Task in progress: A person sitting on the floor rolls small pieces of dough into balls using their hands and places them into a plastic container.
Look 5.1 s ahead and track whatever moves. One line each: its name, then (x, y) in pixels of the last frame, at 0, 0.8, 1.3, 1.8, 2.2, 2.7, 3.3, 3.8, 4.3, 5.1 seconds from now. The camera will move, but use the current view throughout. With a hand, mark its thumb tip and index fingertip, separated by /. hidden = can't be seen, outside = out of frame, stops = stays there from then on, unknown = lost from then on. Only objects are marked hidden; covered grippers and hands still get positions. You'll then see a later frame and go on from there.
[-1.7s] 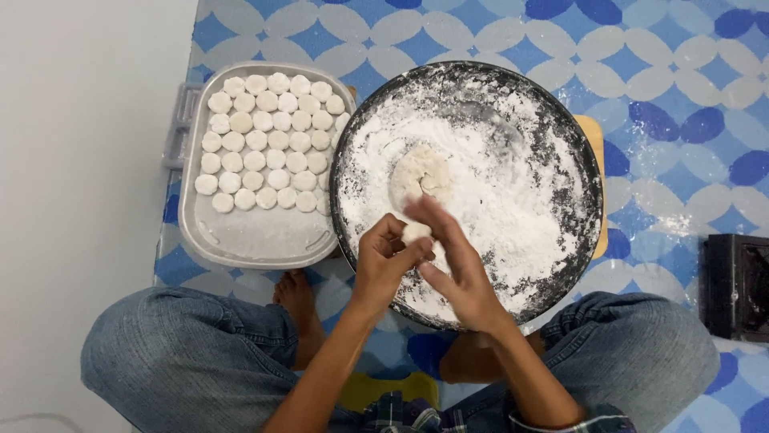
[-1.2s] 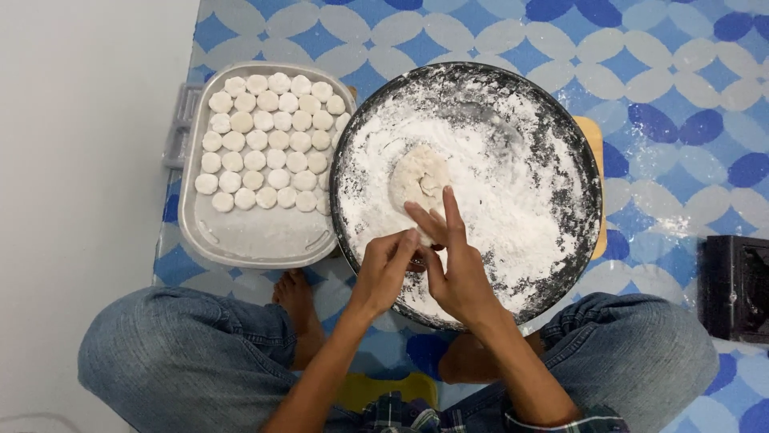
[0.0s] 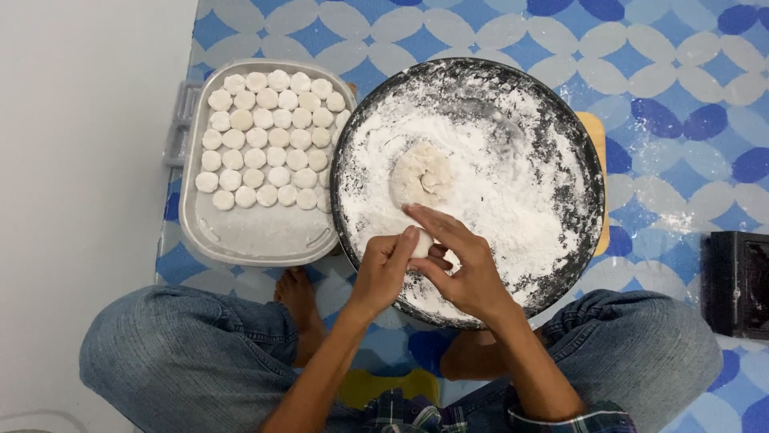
small white dough piece: (421, 243) (437, 254) (439, 260) (437, 254) (440, 262) (446, 264) (447, 263) (422, 251) (448, 258) (439, 262)
left hand: (410, 230)/(411, 274) (443, 264)/(437, 278) (447, 262)/(439, 286) (447, 264)/(451, 257) (454, 266)/(441, 271) (455, 264)/(450, 252) (454, 271)/(452, 264) (433, 249)/(432, 246) (448, 276)/(450, 263) (430, 247)/(442, 270)
right hand: (405, 261)/(410, 212) (414, 265)/(409, 214) (412, 270)/(409, 220) (407, 263)/(408, 210) (406, 263)/(407, 218) (415, 259)/(421, 195) (406, 255)/(408, 241) (406, 264)/(402, 220) (413, 262)/(408, 219) (408, 260)/(401, 221)

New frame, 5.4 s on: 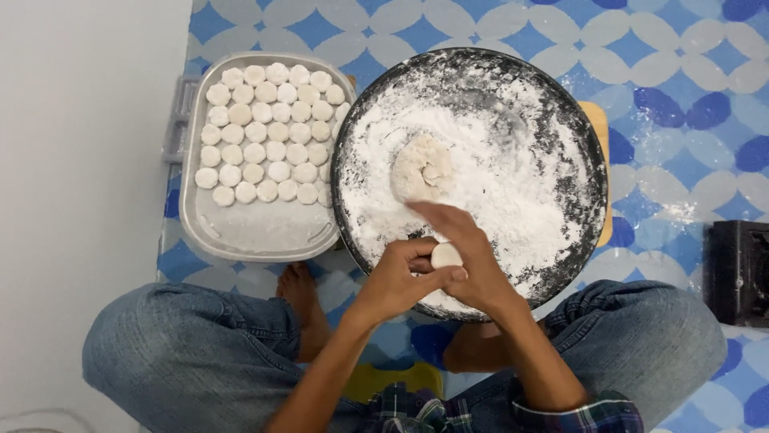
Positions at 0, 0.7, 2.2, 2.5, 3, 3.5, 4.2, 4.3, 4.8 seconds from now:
left hand: (463, 276)/(456, 279) (453, 261)/(448, 257) (453, 273)/(449, 241) (444, 263)/(447, 253) (451, 260)/(448, 250) (444, 255)/(448, 266) (454, 279)/(450, 257) (444, 260)/(450, 257) (453, 273)/(449, 264)
right hand: (414, 266)/(412, 203) (409, 249)/(410, 219) (409, 256)/(409, 218) (403, 249)/(412, 224) (402, 261)/(410, 203) (403, 255)/(409, 221) (402, 261)/(413, 229) (402, 255)/(412, 225) (405, 261)/(402, 219)

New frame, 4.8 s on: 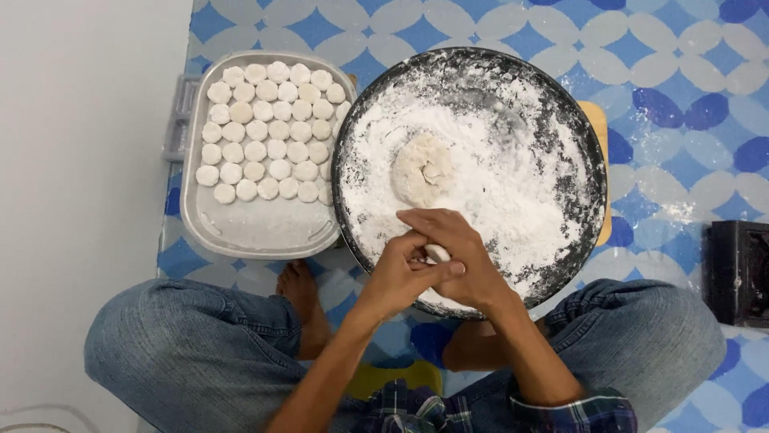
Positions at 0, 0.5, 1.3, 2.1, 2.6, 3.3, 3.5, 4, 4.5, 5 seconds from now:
small white dough piece: (437, 254) (430, 253) (442, 251) (438, 244) (452, 256) (457, 266) (454, 272) (442, 267) (439, 268) (437, 253)
left hand: (455, 271)/(451, 262) (455, 264)/(446, 257) (449, 257)/(452, 254) (452, 260)/(444, 239) (458, 270)/(461, 256) (451, 263)/(459, 262) (448, 268)/(455, 268) (453, 280)/(452, 267) (440, 264)/(446, 261) (442, 257)/(443, 256)
right hand: (407, 259)/(405, 216) (407, 260)/(404, 217) (403, 257)/(409, 210) (400, 252)/(413, 203) (411, 260)/(419, 211) (411, 259)/(424, 209) (409, 276)/(442, 190) (409, 263)/(415, 220) (400, 274)/(410, 216) (413, 248)/(429, 200)

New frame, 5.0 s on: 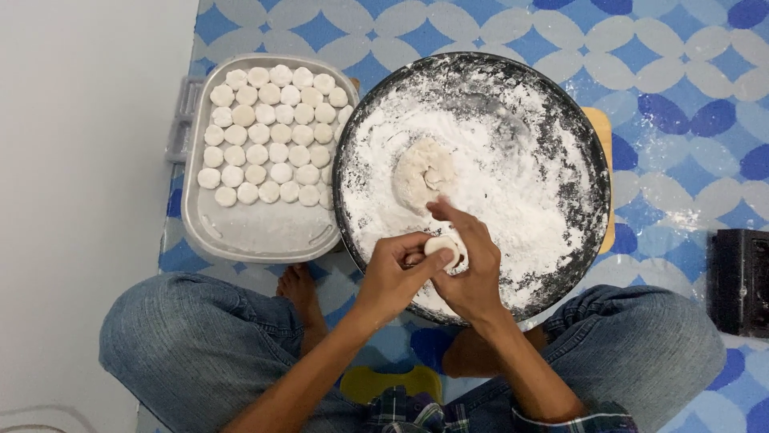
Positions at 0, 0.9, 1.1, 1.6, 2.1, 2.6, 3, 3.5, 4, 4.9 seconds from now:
small white dough piece: (442, 251) (446, 267) (450, 261) (443, 257) (445, 260) (428, 227) (428, 228) (425, 231) (423, 241) (428, 244)
left hand: (447, 255)/(448, 254) (441, 257)/(455, 266) (450, 278)/(456, 269) (444, 270)/(449, 260) (453, 267)/(454, 260) (425, 219)/(437, 226) (438, 238)/(436, 220) (434, 232)/(437, 224) (431, 250)/(437, 240) (442, 249)/(445, 247)
right hand: (418, 247)/(434, 199) (414, 267)/(430, 200) (410, 264)/(414, 220) (417, 265)/(422, 204) (408, 260)/(415, 217) (434, 252)/(451, 180) (468, 222)/(434, 200) (422, 242)/(426, 199) (421, 255)/(417, 219) (417, 248)/(420, 219)

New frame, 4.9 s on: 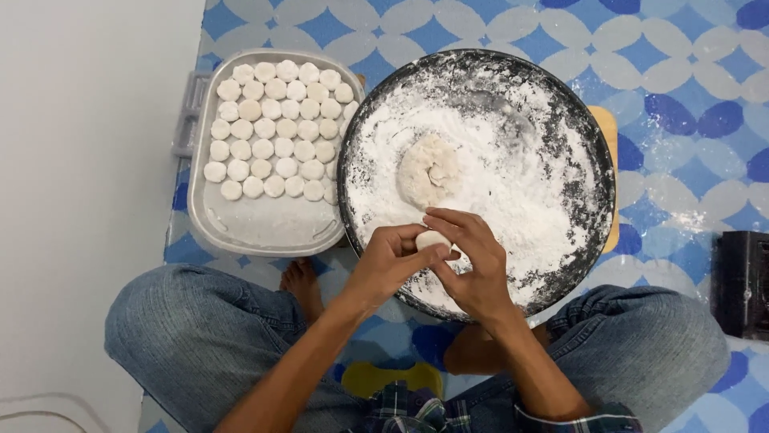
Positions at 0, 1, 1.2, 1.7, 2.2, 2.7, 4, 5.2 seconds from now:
small white dough piece: (433, 243) (427, 235) (428, 235) (417, 231) (436, 233) (433, 225) (438, 241) (460, 226)
left hand: (446, 248)/(449, 246) (440, 245)/(449, 232) (436, 248)/(444, 229) (439, 237)/(438, 235) (438, 248)/(442, 226) (432, 223)/(435, 210) (435, 243)/(436, 232) (432, 237)/(438, 224)
right hand: (421, 247)/(424, 218) (443, 242)/(423, 208) (442, 240)/(421, 212) (441, 247)/(429, 226) (437, 244)/(433, 209) (445, 232)/(436, 222) (432, 254)/(435, 219) (465, 233)/(467, 212)

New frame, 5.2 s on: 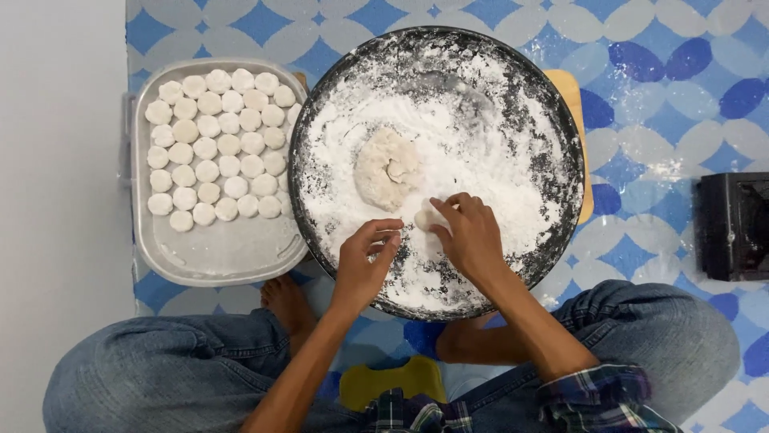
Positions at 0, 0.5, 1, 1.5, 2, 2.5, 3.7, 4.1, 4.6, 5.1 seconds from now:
small white dough piece: (428, 220) (440, 206) (438, 210) (438, 213) (446, 198) (446, 206) (447, 200) (438, 205) (439, 208) (447, 198)
left hand: (397, 239)/(402, 224) (388, 236)/(397, 221) (382, 238)/(389, 223) stops
right hand: (434, 226)/(433, 205) (441, 201)/(435, 195) (436, 220)/(436, 196) (435, 219)/(440, 204) (449, 206)/(445, 193) (439, 213)/(445, 195) (446, 206)/(446, 194) (441, 208)/(439, 198) (440, 215)/(441, 202) (445, 203)/(445, 190)

